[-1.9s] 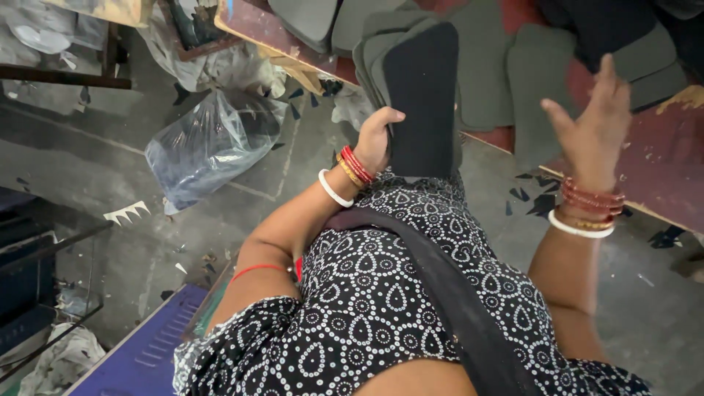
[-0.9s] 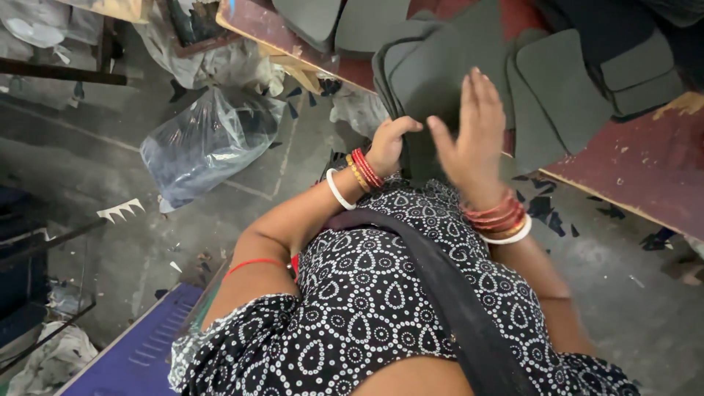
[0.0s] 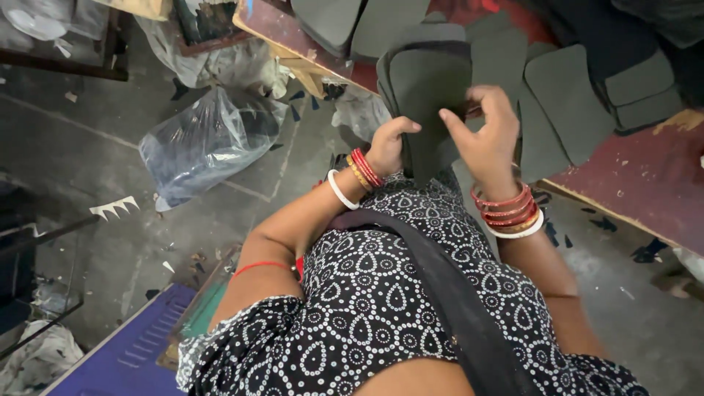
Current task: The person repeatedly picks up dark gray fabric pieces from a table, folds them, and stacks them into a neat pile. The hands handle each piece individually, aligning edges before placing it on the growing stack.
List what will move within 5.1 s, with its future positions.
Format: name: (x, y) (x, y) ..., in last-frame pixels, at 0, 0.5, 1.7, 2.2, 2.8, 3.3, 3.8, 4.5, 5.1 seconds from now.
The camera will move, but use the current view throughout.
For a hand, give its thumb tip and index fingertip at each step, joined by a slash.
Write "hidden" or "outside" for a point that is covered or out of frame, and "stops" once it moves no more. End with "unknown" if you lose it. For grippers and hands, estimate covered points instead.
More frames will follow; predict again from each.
stack of dark gray fabric pieces: (424, 97) (426, 97) (423, 97) (423, 100) (397, 95) (412, 100) (432, 108) (418, 107) (457, 109)
dark gray fabric piece: hidden (435, 100) (575, 96) (578, 98) (578, 98) hidden hidden hidden hidden
dark gray fabric piece: hidden hidden hidden hidden (408, 94) (547, 97) (570, 100) (570, 100) hidden
left hand: (414, 125)/(434, 120) (413, 114)/(433, 114) (420, 107)/(458, 92) (419, 126)/(436, 113) (403, 106)/(436, 89) (413, 93)/(446, 94) (420, 104)/(448, 112) (411, 98)/(441, 99) (421, 102)/(445, 108)
right hand: (446, 111)/(462, 87) (551, 105)/(590, 71) (578, 114)/(622, 83) (449, 107)/(460, 80) (508, 95)/(540, 57) (561, 105)/(573, 77) (452, 106)/(467, 82) (443, 119)/(464, 81) (486, 125)/(496, 105)

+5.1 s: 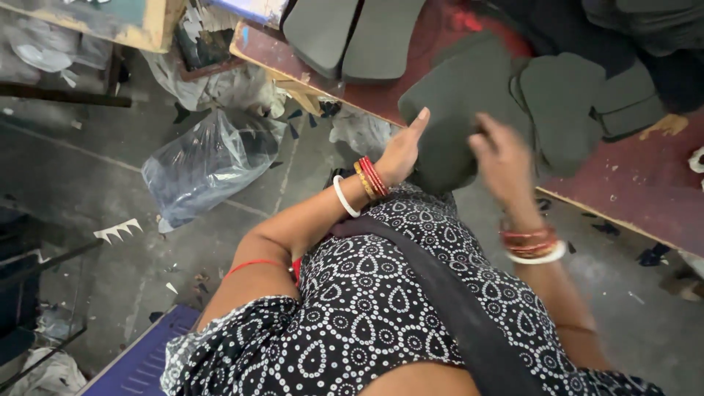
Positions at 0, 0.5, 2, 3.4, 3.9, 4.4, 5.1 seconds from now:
stack of dark gray fabric pieces: (453, 119) (505, 93) (505, 93) hidden hidden hidden hidden
stack of dark gray fabric pieces: (629, 101) (633, 96) (640, 102) (527, 84) (531, 90) (509, 97) (457, 104)
left hand: (418, 114)/(441, 119) (406, 133)/(412, 118) (462, 159)/(475, 138) (474, 151)/(486, 143) (465, 150)/(476, 133) (463, 130)/(494, 117) (426, 122)/(441, 118)
right hand: (482, 135)/(491, 116) (605, 113)/(621, 98) (618, 137)/(637, 131) (510, 112)/(550, 78) (506, 122)/(534, 98) (550, 151)/(564, 128) (473, 122)/(478, 108)

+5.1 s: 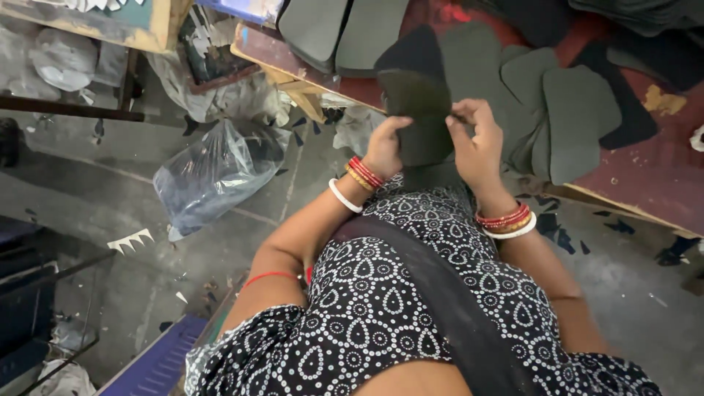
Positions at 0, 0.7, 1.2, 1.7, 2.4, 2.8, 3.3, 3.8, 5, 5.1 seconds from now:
stack of dark gray fabric pieces: (418, 105) (425, 117) (431, 108) (409, 113) (425, 108) (453, 98) (411, 78) stops
dark gray fabric piece: (621, 101) (621, 101) (621, 101) (621, 101) (621, 101) (621, 101) (621, 101) (621, 101) (546, 93) (547, 93)
dark gray fabric piece: (416, 82) (467, 93) (575, 123) (575, 123) hidden hidden hidden hidden hidden hidden
left hand: (410, 123)/(425, 118) (416, 129)/(429, 109) (427, 128)/(441, 123) (404, 107)/(423, 83) (406, 89)/(447, 83) (406, 96)/(433, 88) (433, 117)/(435, 78) (435, 112)/(441, 87) (406, 88)/(462, 90) (406, 88)/(463, 90)
right hand: (452, 121)/(455, 106) (493, 127)/(511, 107) (438, 143)/(472, 103) (508, 107)/(531, 87) (558, 129)/(561, 111) (475, 127)/(483, 111) (506, 117)/(514, 96) (553, 117)/(557, 108) (556, 108)/(571, 92) (555, 112)/(570, 99)

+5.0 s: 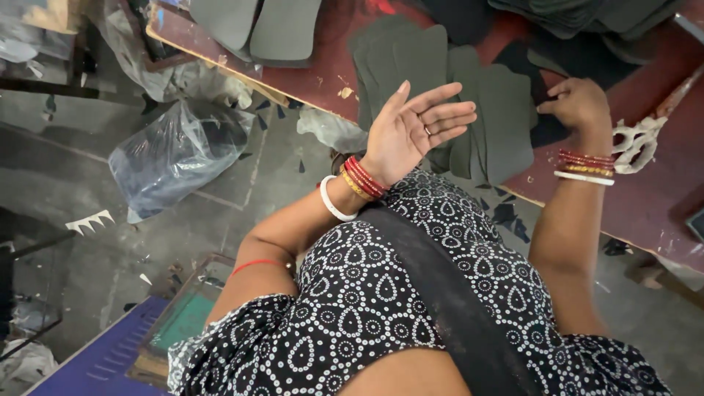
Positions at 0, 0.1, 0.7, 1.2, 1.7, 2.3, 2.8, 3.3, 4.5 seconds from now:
dark gray fabric piece: (537, 93) (538, 94) (460, 87) (472, 112) (484, 112) stops
stack of dark gray fabric pieces: (581, 57) (581, 57) (581, 57) (581, 57) (580, 64) (592, 53) (545, 86) (408, 96) (428, 134)
left hand: (403, 82)/(459, 87) (403, 82)/(460, 87) (449, 115)/(457, 99) (451, 113)/(471, 100) (399, 114)/(406, 97) (401, 111)/(410, 106) (444, 122)/(454, 107) (389, 89)/(414, 94) (421, 114)/(440, 117)
right hand: (542, 109)/(556, 93) (540, 112)/(555, 100) (473, 151)/(477, 124) (509, 128)/(521, 102) (583, 91)/(602, 61) (597, 77)/(605, 61) (561, 110)/(572, 94) (445, 118)/(457, 84) (453, 139)/(467, 132)

